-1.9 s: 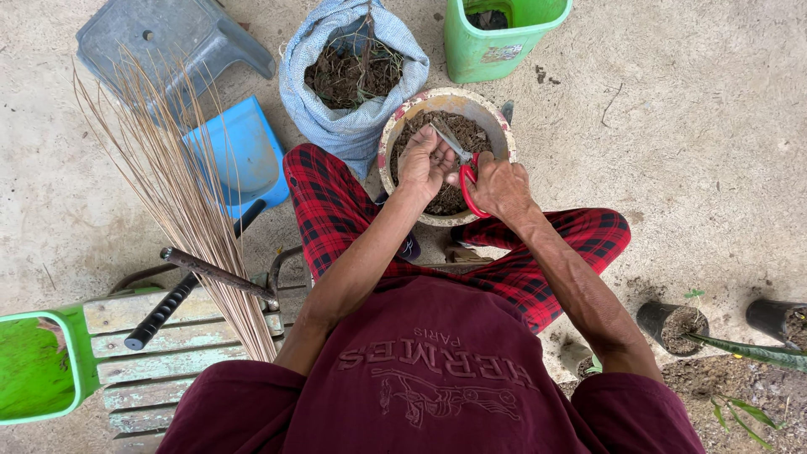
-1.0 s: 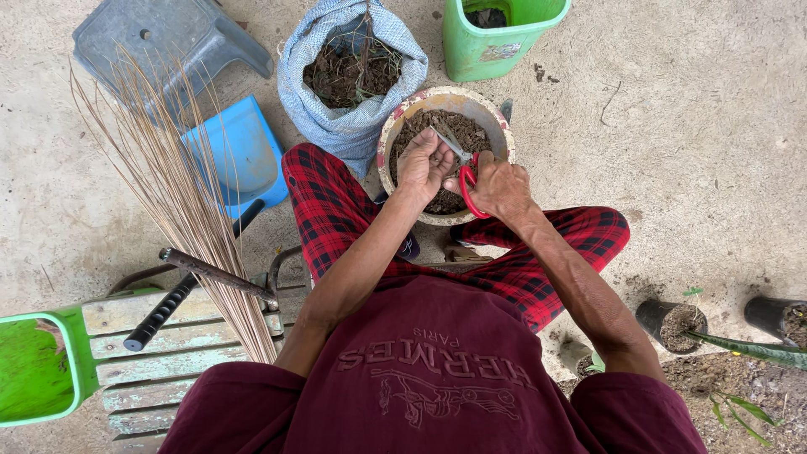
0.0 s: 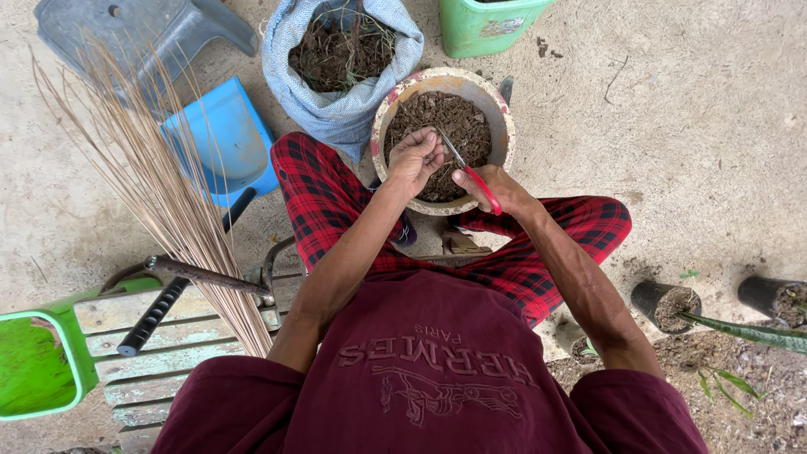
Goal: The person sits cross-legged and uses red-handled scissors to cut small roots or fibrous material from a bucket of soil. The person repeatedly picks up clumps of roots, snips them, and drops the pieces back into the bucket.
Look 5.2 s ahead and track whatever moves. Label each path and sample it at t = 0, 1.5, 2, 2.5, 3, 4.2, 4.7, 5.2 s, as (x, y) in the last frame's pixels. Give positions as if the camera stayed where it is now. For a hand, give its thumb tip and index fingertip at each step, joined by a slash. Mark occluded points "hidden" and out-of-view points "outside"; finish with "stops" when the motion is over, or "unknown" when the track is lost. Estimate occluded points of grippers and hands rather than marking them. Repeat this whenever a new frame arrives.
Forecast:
red-handled scissors: (468, 170) (483, 208) (482, 205) (466, 173) (468, 171) (482, 170) (466, 164) (468, 175)
left hand: (433, 134)/(434, 131) (442, 162)/(459, 138) (449, 167)/(447, 161) (438, 126)/(450, 123) (417, 106)/(437, 108) outside (356, 62)/(358, 50) (335, 70)/(334, 70)
right hand: (456, 174)/(476, 200) (470, 205)/(477, 231) (469, 208)/(482, 226) (452, 184)/(472, 191) (449, 190)/(481, 181) (465, 174)/(483, 192) (452, 173)/(466, 184) (456, 186)/(466, 196)

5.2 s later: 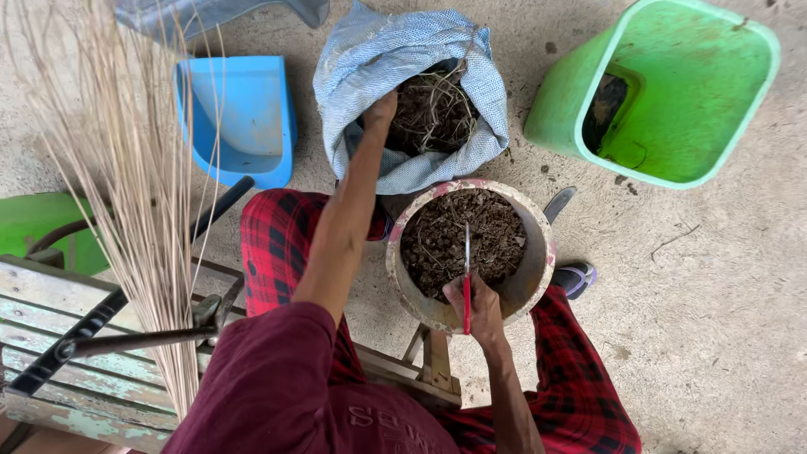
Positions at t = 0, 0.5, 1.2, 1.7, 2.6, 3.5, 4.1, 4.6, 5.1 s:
red-handled scissors: (467, 277) (468, 272) (471, 280) (478, 299) (480, 279) (488, 293) (481, 282) (477, 291) (472, 278)
large brown clump of soil and roots: hidden hidden (444, 194) (457, 230) (457, 238) (452, 248) (449, 239) (446, 236) (441, 248)
left hand: (392, 86)/(391, 85) (381, 82)/(377, 58) (452, 214)/(440, 162) (464, 256)/(468, 208) (449, 245)/(469, 217) (453, 258)/(468, 231) (447, 252)/(462, 219) (445, 257)/(459, 217) (430, 258)/(449, 228)
right hand: (449, 287)/(455, 294) (452, 279)/(466, 284) (445, 293)/(464, 292) (444, 314)/(479, 308) (465, 289)/(466, 298) (460, 308)/(504, 308) (452, 300)/(482, 296) (448, 305)/(490, 305) (443, 303)/(461, 296)

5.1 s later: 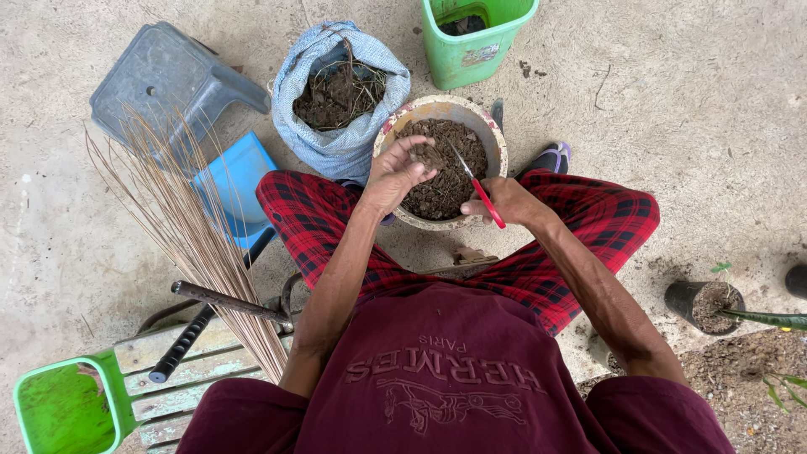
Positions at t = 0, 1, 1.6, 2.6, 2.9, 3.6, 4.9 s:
red-handled scissors: (473, 180) (477, 178) (474, 170) (466, 164) (469, 161) (467, 171) (470, 162)
left hand: (421, 166)/(421, 138) (408, 136)/(411, 119) (429, 148)/(427, 131) (428, 149)/(421, 133) (430, 150)/(423, 133) (425, 156)/(421, 138) (435, 148)/(427, 129)
right hand: (463, 209)/(479, 207) (467, 201)/(488, 198) (465, 189)/(489, 185) (446, 197)/(485, 167) (454, 179)/(489, 168) (468, 160)/(467, 193) (450, 200)/(492, 170)

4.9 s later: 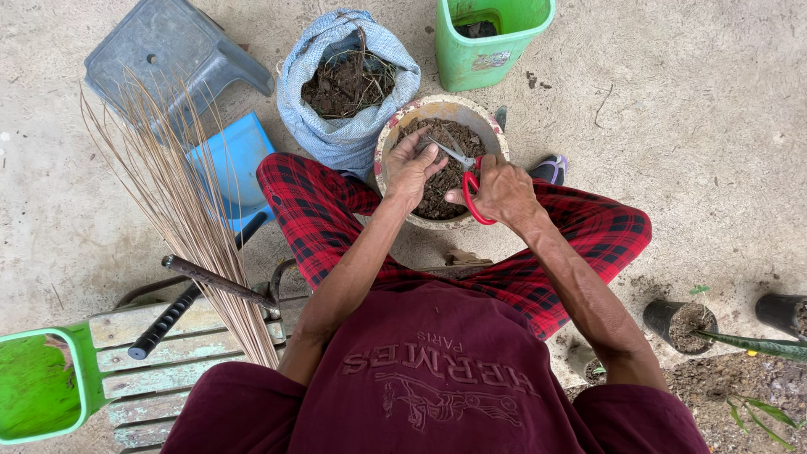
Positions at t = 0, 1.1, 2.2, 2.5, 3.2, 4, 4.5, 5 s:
red-handled scissors: (469, 165) (465, 173) (469, 162) (470, 165) (472, 180) (467, 166) (470, 174) (471, 183)
right hand: (446, 200)/(489, 175) (460, 183)/(466, 197) (449, 194)/(494, 168) (456, 183)/(492, 179) (462, 192)/(483, 213) (448, 192)/(495, 179) (457, 180)/(474, 204) (467, 193)/(476, 219)

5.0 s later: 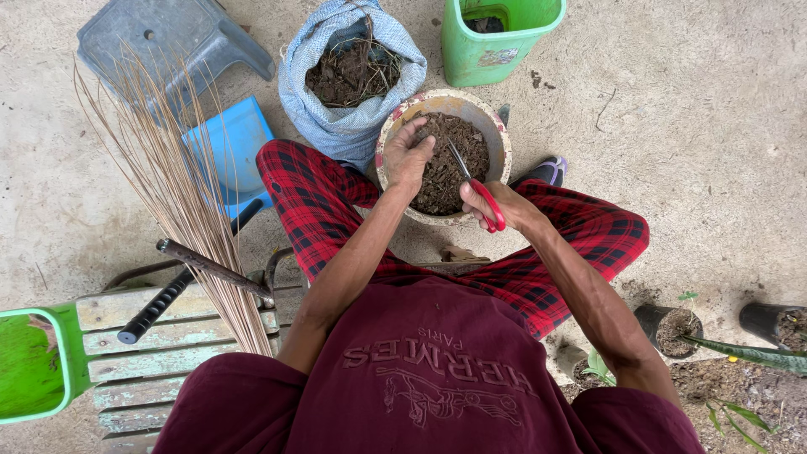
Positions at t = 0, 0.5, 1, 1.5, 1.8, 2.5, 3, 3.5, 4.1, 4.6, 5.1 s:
right hand: (467, 190)/(473, 216) (442, 197)/(490, 179) (454, 182)/(490, 184) (462, 180)/(473, 199) (446, 199)/(486, 183) (456, 181)/(482, 202) (449, 200)/(478, 201) (457, 185)/(489, 192) (447, 199)/(487, 181) (459, 180)/(483, 203) (450, 194)/(483, 190)

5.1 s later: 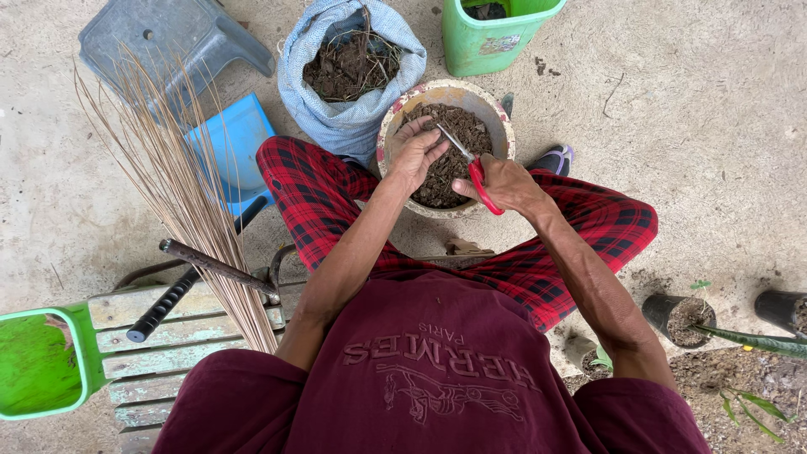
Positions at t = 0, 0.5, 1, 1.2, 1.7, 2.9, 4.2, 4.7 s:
right hand: (453, 187)/(488, 181) (460, 169)/(496, 166) (453, 183)/(479, 186) (447, 189)/(488, 170) (455, 172)/(479, 182) (454, 176)/(487, 176) (452, 194)/(492, 191) (453, 188)/(495, 181)

